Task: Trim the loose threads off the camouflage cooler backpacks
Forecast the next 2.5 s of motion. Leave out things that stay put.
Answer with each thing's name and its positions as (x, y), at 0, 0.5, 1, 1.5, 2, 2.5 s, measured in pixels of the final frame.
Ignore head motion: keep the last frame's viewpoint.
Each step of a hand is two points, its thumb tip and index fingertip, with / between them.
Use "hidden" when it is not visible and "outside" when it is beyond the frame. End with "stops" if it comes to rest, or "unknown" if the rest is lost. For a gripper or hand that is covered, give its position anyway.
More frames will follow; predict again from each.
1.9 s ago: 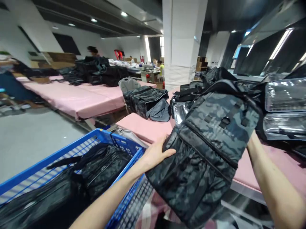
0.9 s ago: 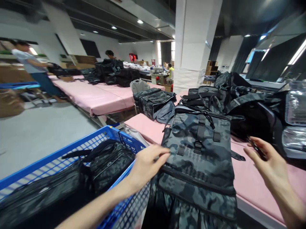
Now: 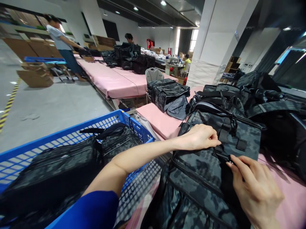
camouflage cooler backpack: (210, 173) (210, 171) (210, 169) (210, 168) stops
black thread snips: (229, 158) (225, 155) (237, 155) (231, 156) (236, 136) (240, 128)
left hand: (220, 143)/(214, 144) (219, 142)/(213, 143) (214, 152)/(210, 152) (216, 157)/(212, 156) stops
right hand: (232, 162)/(233, 156) (230, 162)/(229, 156) (240, 161)/(242, 153) (236, 161)/(236, 154) (241, 139)/(243, 134) (242, 131)/(245, 128)

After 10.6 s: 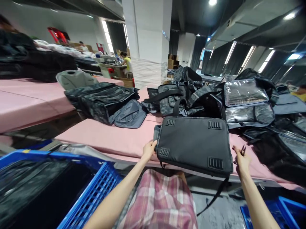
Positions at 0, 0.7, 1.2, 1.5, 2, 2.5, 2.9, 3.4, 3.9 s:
camouflage cooler backpack: (194, 144) (194, 146) (199, 155) (199, 156) (202, 157) stops
black thread snips: hidden (228, 130) (250, 143) (250, 153) (243, 152) (244, 149) (244, 151) (244, 152) (244, 149)
left hand: (156, 141)/(156, 146) (158, 140)/(156, 139) (225, 144)/(225, 133) (227, 147)/(227, 137) (228, 148)/(227, 138) stops

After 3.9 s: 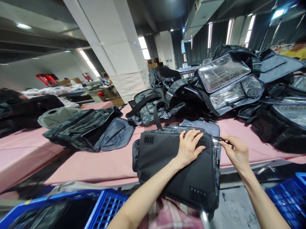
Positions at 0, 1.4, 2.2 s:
black thread snips: (224, 141) (230, 150) hidden
left hand: (204, 146)/(203, 135) (219, 148)/(216, 147) (222, 142)/(221, 148)
right hand: (220, 142)/(221, 139) (222, 145)/(223, 150) (225, 151)/(224, 150)

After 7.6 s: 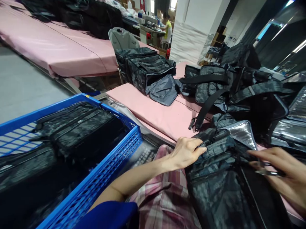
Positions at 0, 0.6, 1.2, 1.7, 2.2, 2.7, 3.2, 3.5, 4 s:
camouflage cooler backpack: (227, 184) (212, 196) (210, 194) (209, 195) (208, 195) (209, 196) (207, 194) (214, 192) (219, 196)
black thread snips: (266, 167) (219, 173) (219, 160) (211, 157) hidden hidden hidden hidden (210, 166)
left hand: (206, 148)/(199, 153) (194, 160)/(195, 162) (194, 161)/(196, 162) (191, 161)/(193, 163) (191, 160)/(192, 162) (191, 162)/(194, 163) (178, 169)/(178, 162) (188, 161)/(189, 162) (194, 165)/(194, 164)
right hand: (258, 169)/(249, 155) (216, 171)/(210, 172) (215, 161)/(211, 155) (207, 160)/(206, 155) (201, 157)/(205, 159) (199, 158)/(204, 160) (201, 158)/(203, 159) (206, 155)/(206, 155) (213, 163)/(213, 163)

